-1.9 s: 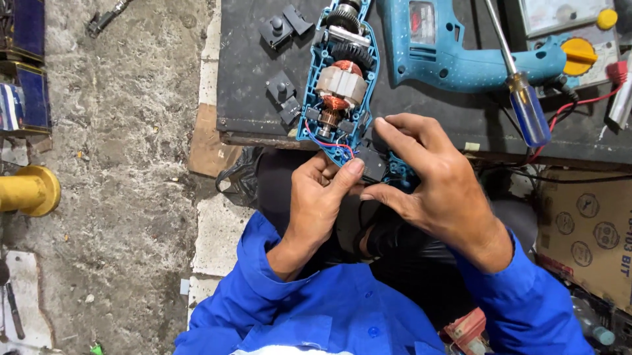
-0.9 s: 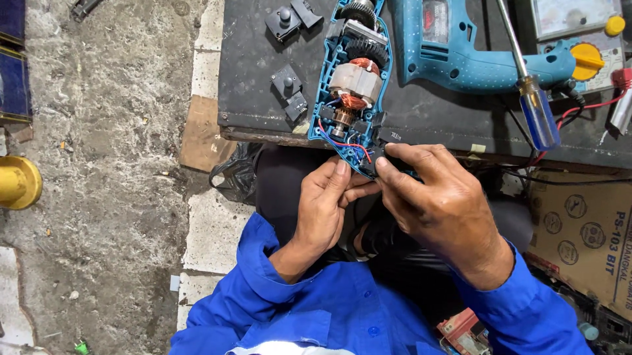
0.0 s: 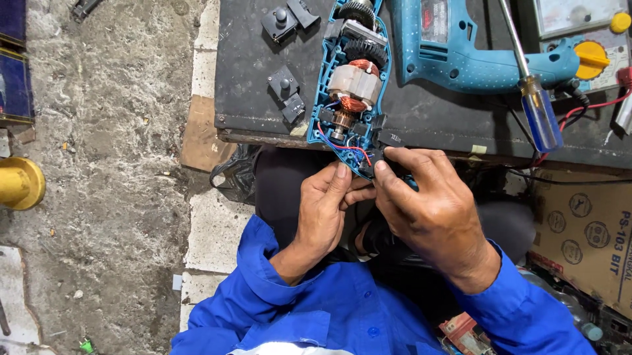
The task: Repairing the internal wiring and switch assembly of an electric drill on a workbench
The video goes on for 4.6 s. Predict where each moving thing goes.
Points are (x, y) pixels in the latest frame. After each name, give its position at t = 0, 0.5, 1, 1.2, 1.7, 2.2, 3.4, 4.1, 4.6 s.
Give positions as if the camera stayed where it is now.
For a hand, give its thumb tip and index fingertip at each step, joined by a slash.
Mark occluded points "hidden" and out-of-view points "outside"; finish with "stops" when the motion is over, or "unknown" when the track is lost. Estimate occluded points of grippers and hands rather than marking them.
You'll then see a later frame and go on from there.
left hand: (345, 169)/(367, 166) (357, 173)/(363, 154) (358, 172)/(359, 151) (357, 173)/(357, 150) (359, 172)/(356, 151) (358, 170)/(357, 153) (366, 181)/(360, 161) (377, 165)/(360, 152) (364, 161)/(355, 154)
right hand: (379, 180)/(379, 167) (380, 173)/(374, 162) (377, 175)/(372, 160) (377, 174)/(371, 156) (377, 172)/(373, 152) (375, 172)/(374, 151) (390, 174)/(372, 153) (393, 194)/(420, 143) (387, 195)/(408, 156)

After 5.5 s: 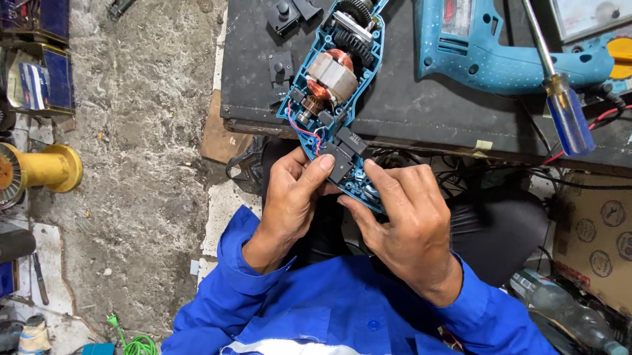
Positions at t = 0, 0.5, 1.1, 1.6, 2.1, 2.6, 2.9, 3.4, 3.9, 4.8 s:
left hand: (329, 161)/(338, 152) (331, 161)/(337, 149) (332, 163)/(338, 149) (335, 163)/(338, 150) (334, 163)/(339, 149) (334, 163)/(338, 149) (334, 163)/(339, 149) (335, 164)/(340, 150) (336, 165)/(340, 150) (343, 168)/(342, 149)
right hand: (342, 195)/(368, 164) (340, 193)/(366, 164) (347, 201)/(367, 165) (356, 198)/(368, 168) (356, 181)/(355, 180) (356, 181)/(357, 179) (356, 180)/(356, 179) (357, 176)/(356, 176) (363, 183)/(353, 177) (347, 185)/(359, 157)

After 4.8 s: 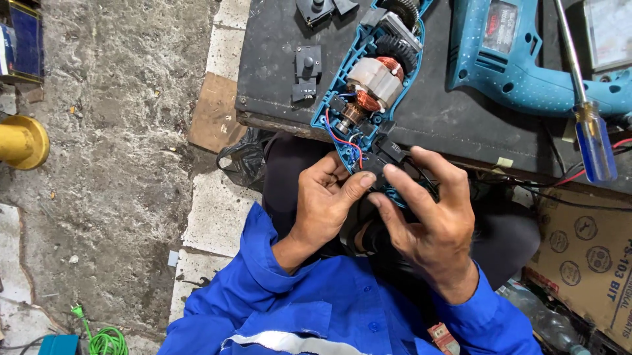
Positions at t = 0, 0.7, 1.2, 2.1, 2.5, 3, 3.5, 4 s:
opened blue drill with exposed motor: (369, 97) (376, 97) (377, 98) (359, 85) (343, 80) (370, 96) stops
left hand: (370, 176)/(369, 156) (369, 180)/(370, 156) (364, 177)/(367, 157) (338, 158)/(353, 150) (316, 156)/(329, 141) (386, 175)/(381, 159) (383, 173)/(376, 157) (381, 174)/(377, 154)
right hand: (374, 195)/(392, 168) (375, 186)/(385, 167) (370, 186)/(376, 164) (404, 291)/(432, 179) (393, 294)/(454, 192) (413, 225)/(465, 161) (383, 175)/(405, 138) (369, 195)/(421, 128)

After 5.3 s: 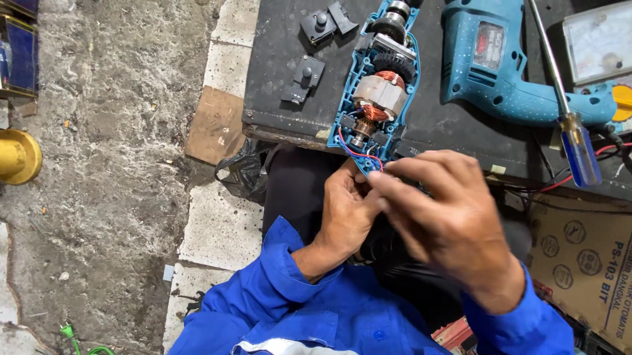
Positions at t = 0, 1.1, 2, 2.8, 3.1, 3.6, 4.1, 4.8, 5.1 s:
teal drill casing half: (505, 85) (505, 85) (505, 85) (505, 85) (505, 85) (505, 85) (505, 85) (489, 77) (477, 82)
left hand: (394, 181)/(388, 162) (384, 181)/(374, 183) (389, 184)/(373, 181) (394, 190)/(379, 179) (390, 181)/(384, 173) (393, 182)/(388, 161) (394, 181)/(388, 173) stops
right hand: (383, 200)/(375, 175) (342, 156)/(337, 143) (353, 148)/(347, 142) (339, 162)/(349, 162) (386, 170)/(353, 144) (418, 177)/(392, 149) (438, 156)/(419, 132) (494, 129)/(534, 76) (485, 132)/(517, 83)

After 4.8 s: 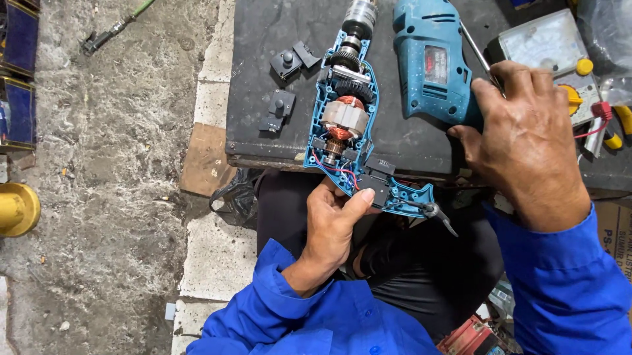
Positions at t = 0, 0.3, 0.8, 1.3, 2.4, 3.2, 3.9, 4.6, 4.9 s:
teal drill casing half: (444, 91) (434, 96) (437, 92) (443, 85) (425, 106) stops
right hand: (454, 136)/(479, 86) (447, 139)/(465, 95) (448, 138)/(472, 95) (441, 129)/(471, 89) (429, 213)/(424, 203) (412, 195)/(412, 195) (411, 203)/(405, 196) (399, 199)/(414, 206) (399, 205)/(414, 208)

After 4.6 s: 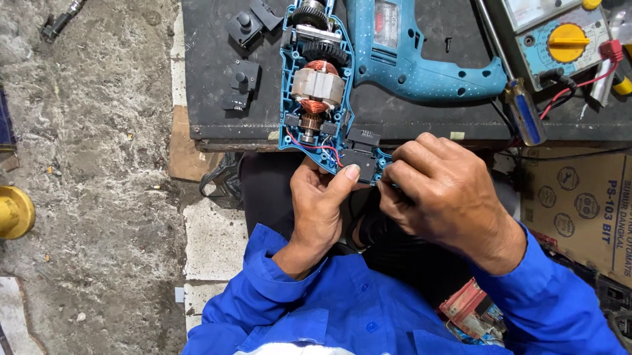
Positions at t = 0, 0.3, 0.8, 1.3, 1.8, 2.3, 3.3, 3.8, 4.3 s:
right hand: (380, 174)/(397, 180) (382, 179)/(397, 183) (390, 193)/(388, 186) (384, 192)/(384, 185) (392, 194)/(382, 183) (397, 179)/(399, 171) (409, 197)/(393, 184) (410, 198)/(393, 179) (428, 108)/(430, 49)

